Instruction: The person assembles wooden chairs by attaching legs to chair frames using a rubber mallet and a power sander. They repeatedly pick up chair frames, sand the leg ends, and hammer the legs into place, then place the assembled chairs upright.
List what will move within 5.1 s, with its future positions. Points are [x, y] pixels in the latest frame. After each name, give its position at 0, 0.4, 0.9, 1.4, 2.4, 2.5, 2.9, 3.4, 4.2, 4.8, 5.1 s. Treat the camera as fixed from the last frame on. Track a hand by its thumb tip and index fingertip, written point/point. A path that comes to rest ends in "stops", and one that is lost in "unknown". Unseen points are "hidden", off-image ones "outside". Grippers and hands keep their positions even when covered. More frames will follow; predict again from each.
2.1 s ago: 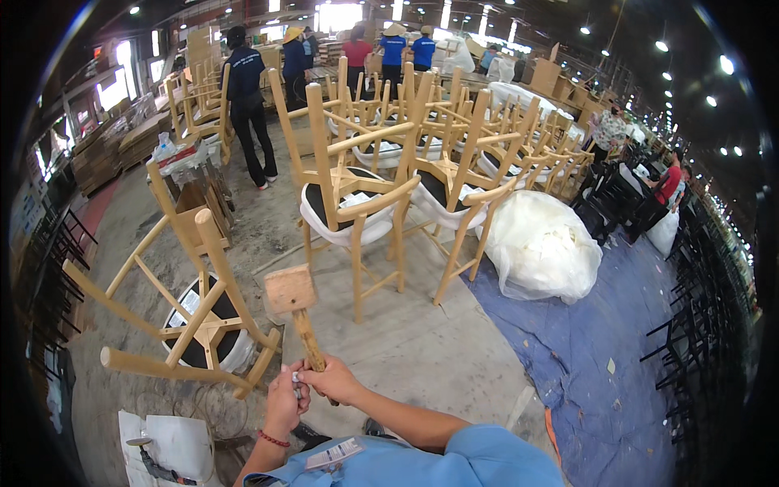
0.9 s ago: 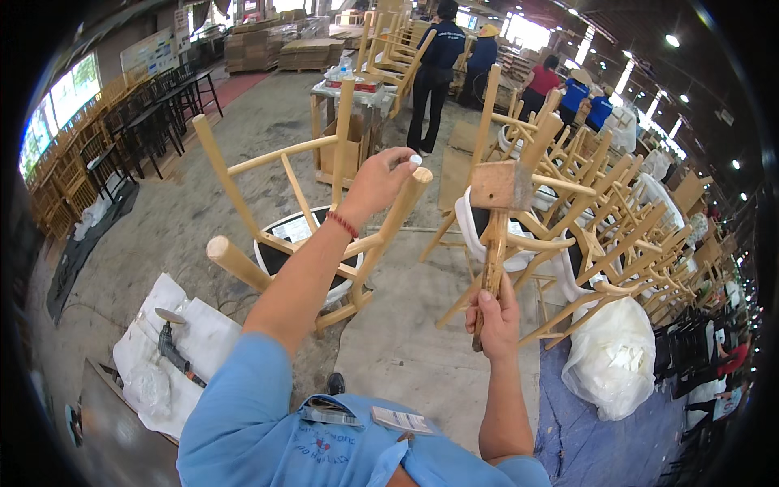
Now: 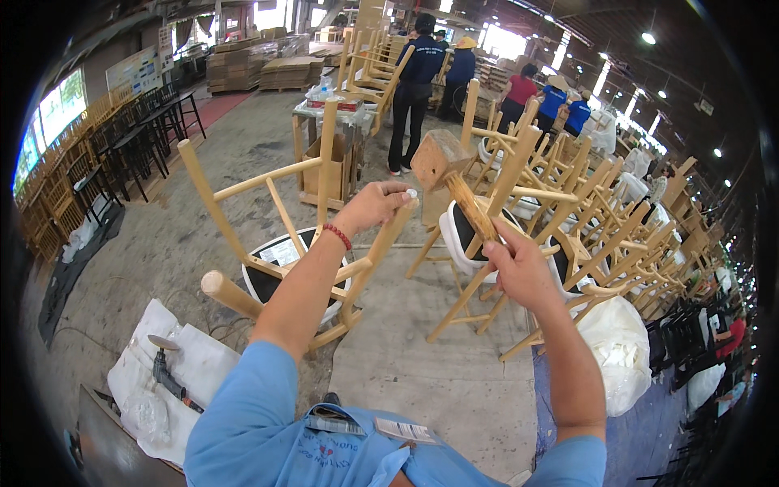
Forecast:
wooden mallet: [458, 185] [453, 198] [497, 238] [526, 265] [399, 125] [389, 122] [380, 106] [363, 90] [354, 82] [368, 98] [452, 135]
small white leg glide: hidden hidden hidden [334, 236] [378, 154] [370, 149] [323, 92] [327, 96] [332, 96] [326, 100] [326, 100]
left hand: [412, 195]/[410, 191] [413, 196]/[414, 195] [415, 230]/[394, 215] [333, 219]/[336, 215] [379, 166]/[379, 166] [368, 155]/[368, 155] [325, 94]/[326, 97] [328, 98]/[331, 101] [332, 99]/[335, 102] [332, 122]/[329, 118] [306, 143]/[308, 148]
right hand: [486, 248]/[486, 229] [496, 234]/[494, 214] [539, 215]/[536, 208] [530, 312]/[524, 311] [383, 157]/[388, 162] [379, 154]/[383, 160] [389, 138]/[384, 145] [379, 117]/[379, 124] [376, 94]/[376, 89] [397, 106]/[392, 100] [442, 178]/[445, 181]

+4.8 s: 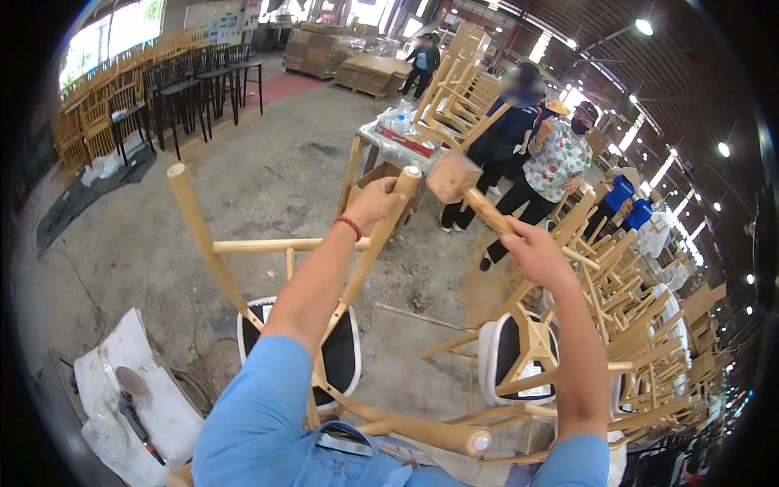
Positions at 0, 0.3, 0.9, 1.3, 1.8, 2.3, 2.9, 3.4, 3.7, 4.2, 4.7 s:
wooden mallet: [472, 195] [557, 291] [560, 457] [580, 469] [205, 212] [213, 197] [180, 142] hidden [164, 180] [417, 402] [353, 475]
small white leg glide: hidden hidden hidden hidden [155, 367] [169, 161] [173, 163] [169, 172] stops
left hand: [404, 196]/[400, 185] [358, 211]/[359, 219] [369, 430]/[369, 421] outside [186, 357]/[190, 327] [179, 156]/[193, 157] [182, 162]/[197, 157] [184, 170]/[199, 163] [193, 194]/[198, 181] [184, 330]/[186, 329] outside
right hand: [511, 230]/[505, 211] [521, 347]/[521, 350] outside outside [192, 350]/[213, 351] [208, 295]/[226, 301] [196, 203]/[206, 198] [173, 0]/[190, 46] [201, 178]/[212, 183] [354, 458]/[364, 447] outside

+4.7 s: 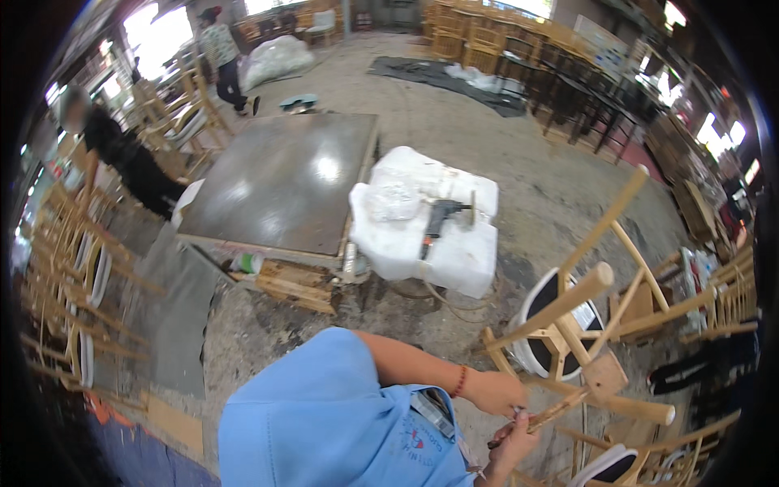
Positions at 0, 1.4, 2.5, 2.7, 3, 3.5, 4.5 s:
wooden mallet: [582, 393] [633, 365] [640, 302] [657, 294] [738, 253] [568, 437] [478, 167]
small white leg glide: [517, 412] [615, 269] stops
left hand: [508, 414]/[511, 408] [612, 263]/[614, 269] [607, 276]/[612, 273] [607, 279]/[611, 273] [602, 280]/[610, 266] [580, 319]/[583, 296] [382, 183]/[386, 183]
right hand: [523, 414]/[524, 417] [557, 411]/[556, 410] [633, 384]/[647, 365] [644, 382]/[657, 363] [719, 357]/[730, 331] outside/[584, 474] [440, 241]/[440, 237]

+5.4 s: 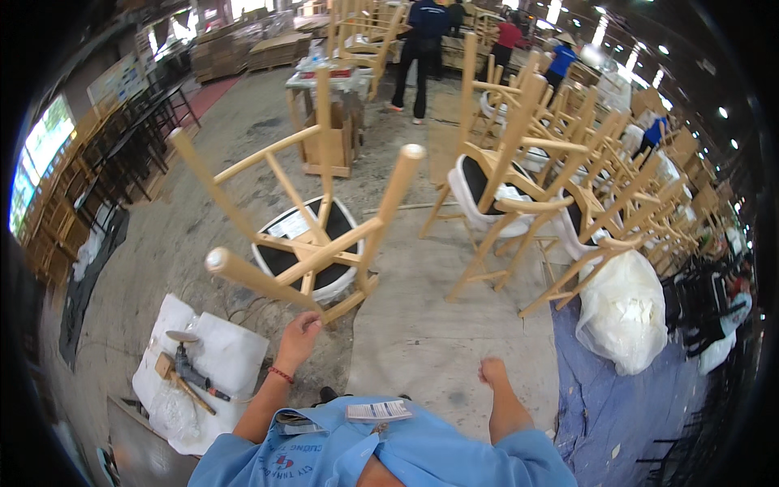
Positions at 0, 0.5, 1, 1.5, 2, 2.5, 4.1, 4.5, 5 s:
wooden chair with white seat: [308, 234] [335, 230] [338, 221] [539, 327] [613, 419] [666, 347] outside stops
left hand: [318, 323]/[317, 316] [398, 244]/[370, 228] [356, 150]/[354, 144] [480, 147]/[477, 147] [501, 302]/[502, 310] [565, 340]/[568, 342] outside outside unknown
right hand: [481, 359]/[478, 364] [466, 438]/[461, 442] [472, 405]/[466, 412] [583, 372]/[560, 357] [659, 431]/[654, 418] [668, 352]/[665, 330] outside outside outside

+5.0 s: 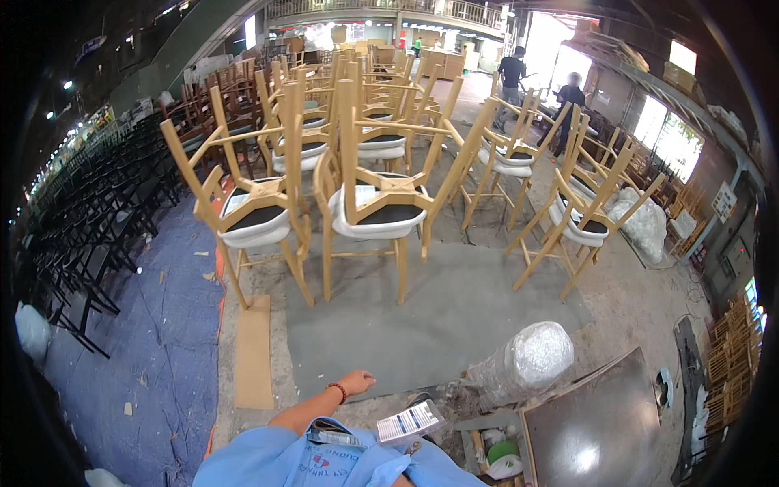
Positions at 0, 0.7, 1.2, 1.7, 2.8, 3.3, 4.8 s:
wooden chair with white seat: [381, 185] [409, 169] [440, 152] [587, 202] [700, 441] [703, 434] hidden
left hand: [377, 381]/[374, 382] [448, 206]/[439, 188] [469, 168]/[466, 166] [493, 75]/[509, 74] [696, 344]/[698, 359] [674, 372]/[673, 376] [699, 384]/[702, 365]
right hand: [455, 468]/[452, 470] [486, 368]/[483, 371] [444, 361]/[438, 372] [551, 299]/[547, 295] unknown

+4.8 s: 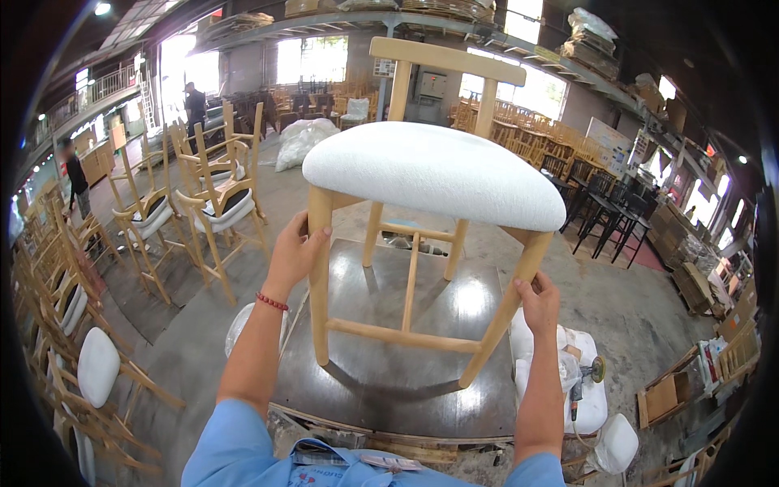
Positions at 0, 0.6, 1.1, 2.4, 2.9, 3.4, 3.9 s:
wooden chair with white seat: [426, 219] [409, 227] [422, 222] outside outside [645, 465] [680, 419]
left hand: [327, 231]/[317, 215] [341, 228]/[323, 216] [346, 192]/[330, 176] [390, 445]/[404, 412] [539, 333]/[544, 317] unknown
right hand: [518, 280]/[520, 270] [516, 299]/[524, 285] [531, 253]/[532, 239] unknown

